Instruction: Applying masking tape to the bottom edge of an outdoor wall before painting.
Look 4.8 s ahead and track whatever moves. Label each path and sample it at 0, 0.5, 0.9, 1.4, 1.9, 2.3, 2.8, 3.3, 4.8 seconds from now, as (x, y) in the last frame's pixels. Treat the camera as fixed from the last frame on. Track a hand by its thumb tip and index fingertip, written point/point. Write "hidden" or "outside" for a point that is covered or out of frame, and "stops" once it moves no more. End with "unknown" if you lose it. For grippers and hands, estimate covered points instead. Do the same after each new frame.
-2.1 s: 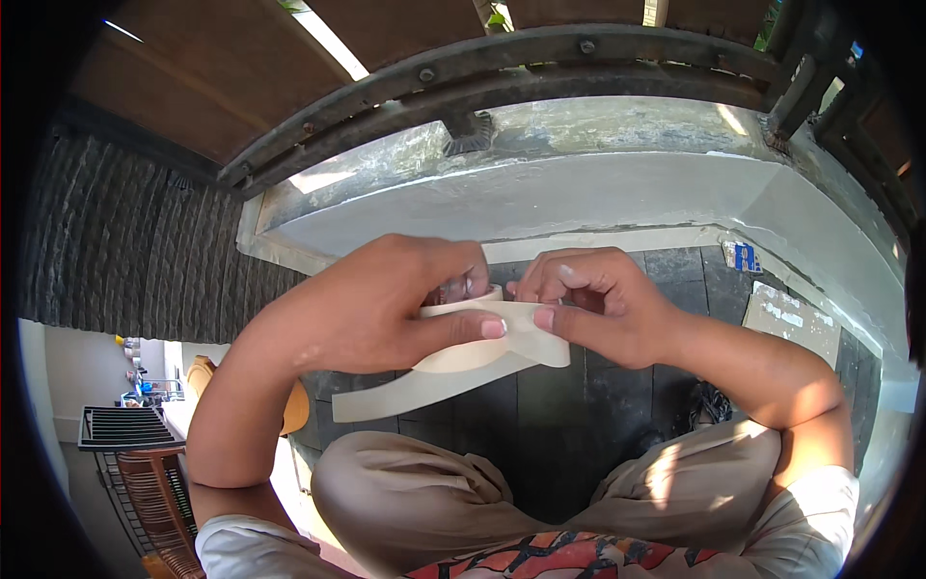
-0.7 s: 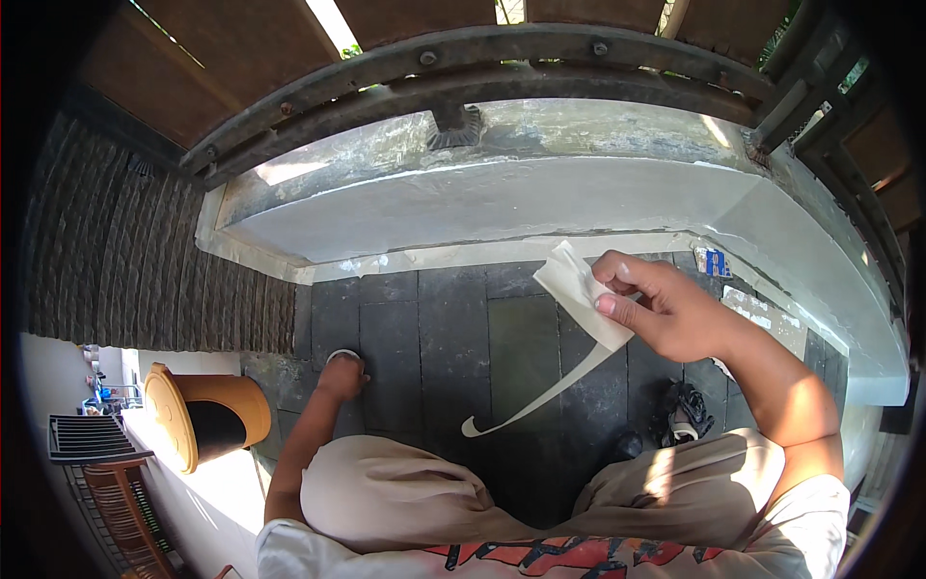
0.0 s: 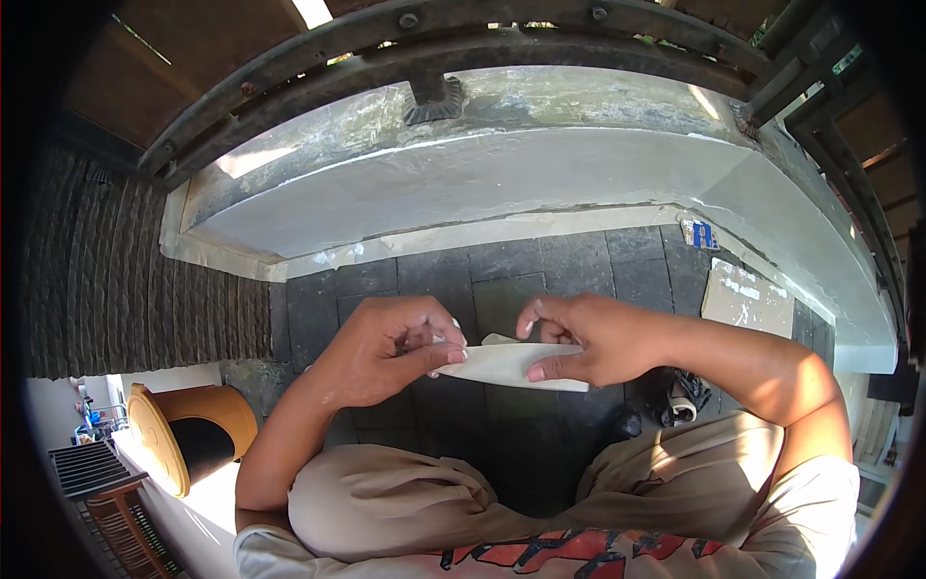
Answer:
long strip of masking tape: (514, 365) (503, 306) (593, 269) (559, 226) (572, 242) (560, 228) stops
left hand: (460, 364)/(453, 356) (352, 284)/(345, 282) (444, 237)/(443, 229) (436, 234)/(421, 234) (449, 258)/(435, 256) (442, 240)/(426, 245) (443, 236)/(418, 249) (447, 236)/(410, 250) (446, 234)/(416, 245)
right hand: (535, 372)/(524, 344) (654, 312)/(659, 319) (721, 300)/(719, 303) (657, 223)/(660, 223) (669, 229)/(673, 227) (661, 215)/(663, 219) (664, 212)/(665, 216) (667, 214)/(669, 220) (667, 214)/(675, 223)

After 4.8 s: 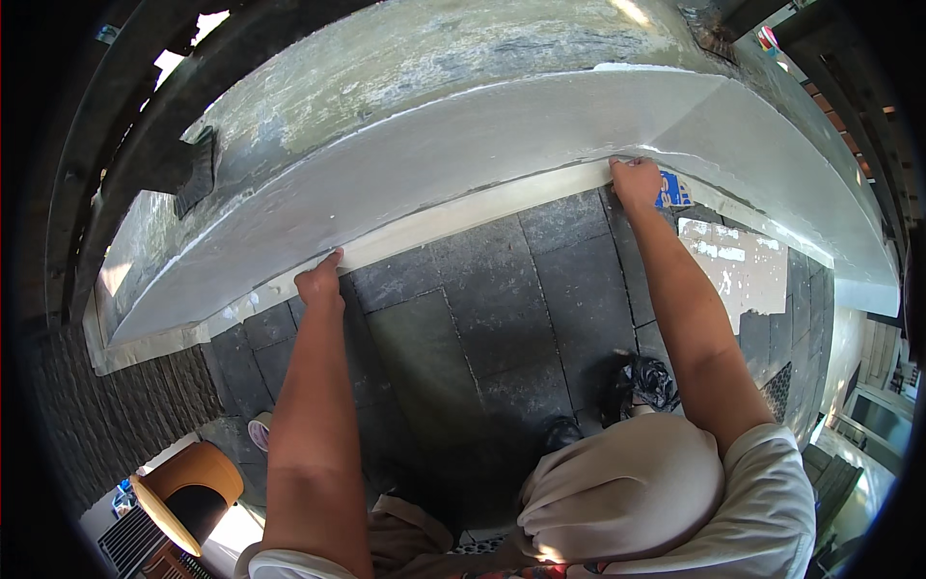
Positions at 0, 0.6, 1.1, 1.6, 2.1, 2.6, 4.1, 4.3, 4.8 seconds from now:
left hand: (339, 250)/(316, 267) (327, 258)/(314, 271) (465, 270)/(443, 233) (466, 252)/(445, 220) (459, 254)/(440, 216) (460, 246)/(437, 213) (408, 258)/(383, 233) (407, 257)/(382, 231) (525, 245)/(511, 205)
right hand: (613, 160)/(625, 169) (638, 169)/(644, 180) (606, 169)/(623, 174) (522, 219)/(521, 203) (459, 249)/(461, 205) (493, 237)/(494, 194) (622, 172)/(649, 169) (615, 168)/(631, 169) (618, 167)/(630, 169)

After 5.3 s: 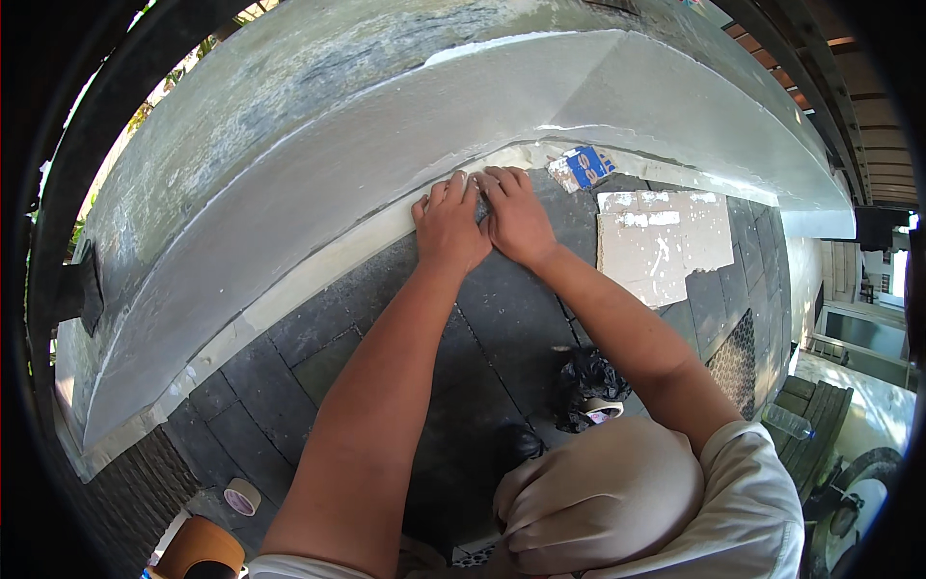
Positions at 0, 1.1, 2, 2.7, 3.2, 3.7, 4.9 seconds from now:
left hand: (488, 216)/(471, 179) (489, 215)/(467, 171) (487, 213)/(461, 173) (453, 238)/(424, 200) (446, 236)/(421, 201) (336, 302)/(303, 282) (224, 468)/(211, 460)
right hand: (492, 199)/(489, 165) (504, 192)/(501, 154) (500, 174)/(510, 150) (483, 191)/(478, 162) (468, 206)/(458, 170) (414, 240)/(405, 201) (410, 349)/(398, 302)

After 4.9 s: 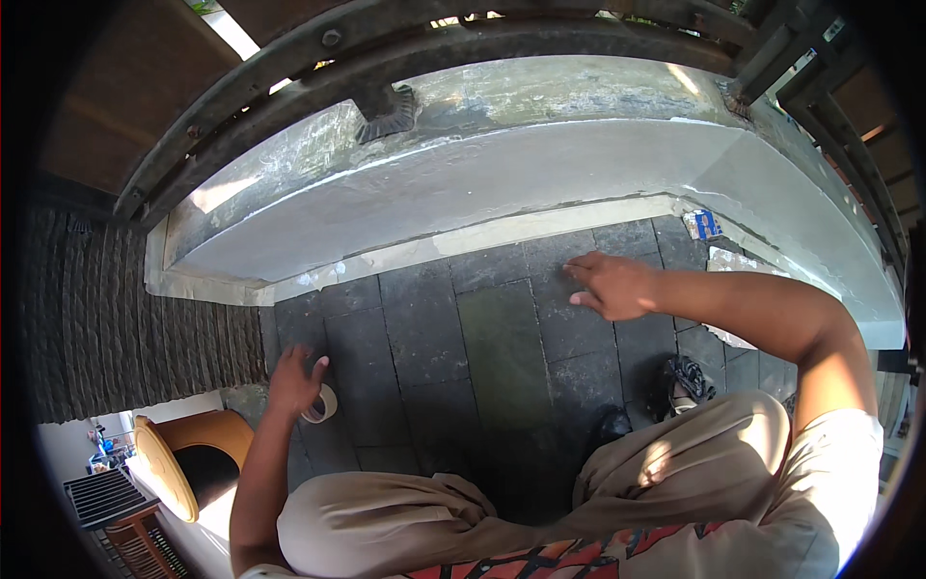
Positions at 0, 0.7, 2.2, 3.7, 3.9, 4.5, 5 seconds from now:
roll of masking tape: (318, 404) (317, 401) (330, 348) (357, 349) (355, 344) (369, 377) (364, 365)
shorter strip of masking tape: hidden hidden hidden hidden hidden (401, 346) (409, 325)
left hand: (324, 361)/(308, 352) (331, 409)/(325, 410) (358, 364)/(359, 355) (378, 376)/(378, 367) (373, 374)/(374, 363) (376, 375)/(365, 368) (386, 366)/(366, 365)
right hand: (575, 299)/(571, 268) (486, 258)/(495, 224) (359, 374)/(328, 310) (391, 315)/(383, 305) (396, 325)/(386, 316) (409, 329)/(422, 320) (425, 289)/(442, 282)

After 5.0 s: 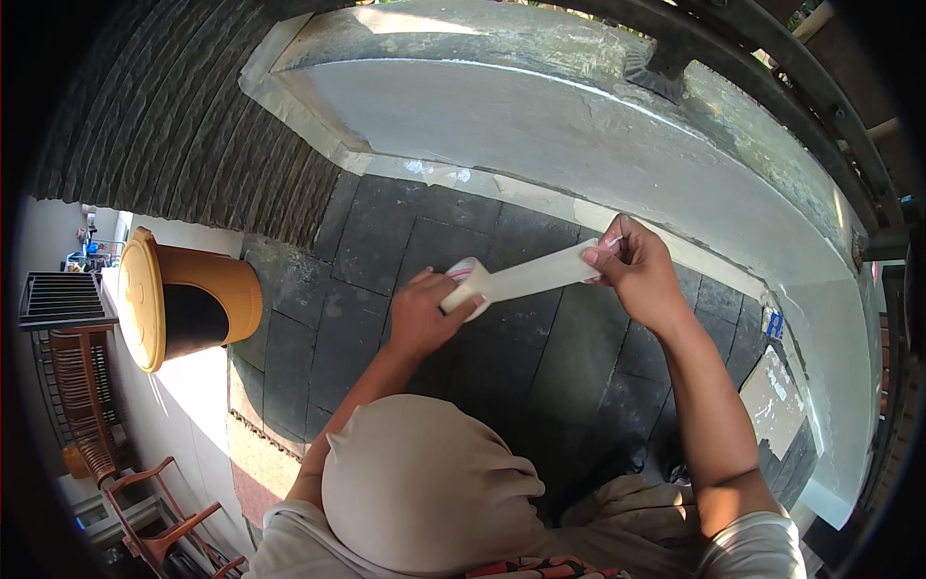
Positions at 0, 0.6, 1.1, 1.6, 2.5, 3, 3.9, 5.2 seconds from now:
roll of masking tape: (463, 289) (449, 318) (467, 338) (440, 330) (380, 309) (402, 335) stops
shorter strip of masking tape: (538, 274) (530, 296) (515, 383) (522, 343) (547, 291) (527, 273) (484, 215) (516, 197)
left hand: (481, 301)/(455, 290) (462, 304)/(459, 295) (479, 337)/(481, 312) (466, 304)/(459, 297) (413, 308)/(404, 298) (485, 252)/(488, 258) (455, 207)/(458, 196) (466, 179)/(451, 187)
right hand: (586, 249)/(604, 252) (584, 283)/(591, 267) (490, 349)/(490, 306) (498, 318)/(512, 327) (548, 279)/(550, 281) (537, 279)/(538, 273) (516, 244)/(535, 205) (573, 205)/(580, 213)

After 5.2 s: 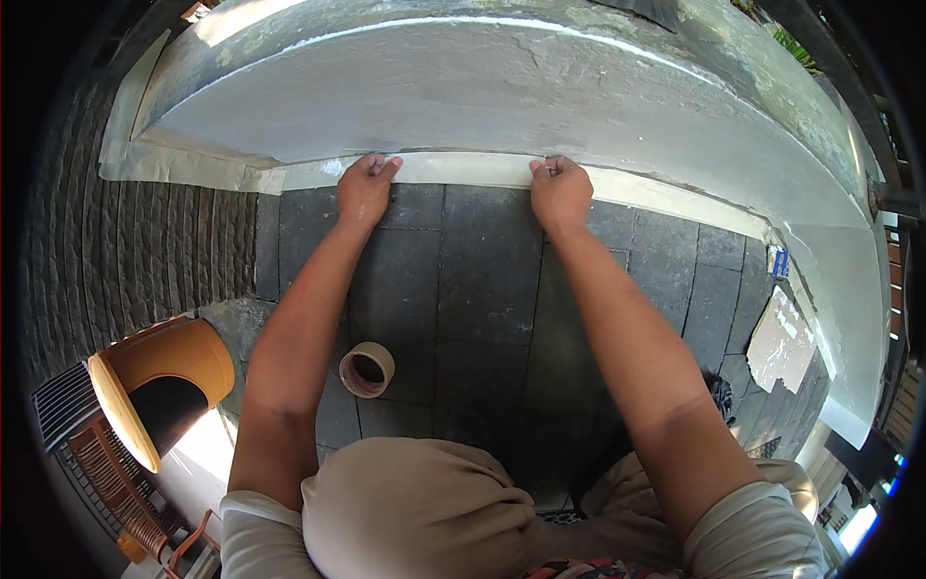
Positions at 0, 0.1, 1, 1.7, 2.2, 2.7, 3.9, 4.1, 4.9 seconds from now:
left hand: (399, 159)/(385, 171) (400, 157)/(386, 168) (405, 157)/(385, 170) (407, 162)/(385, 178) (461, 190)/(463, 163) (446, 184)/(434, 154) (433, 187)/(437, 167) (435, 186)/(439, 165) (443, 187)/(437, 155)
right hand: (534, 162)/(544, 169) (535, 163)/(544, 169) (537, 163)/(550, 177) (540, 161)/(557, 176) (467, 203)/(468, 166) (472, 191)/(484, 155) (519, 193)/(509, 178) (516, 192)/(511, 172) (517, 197)/(518, 160)

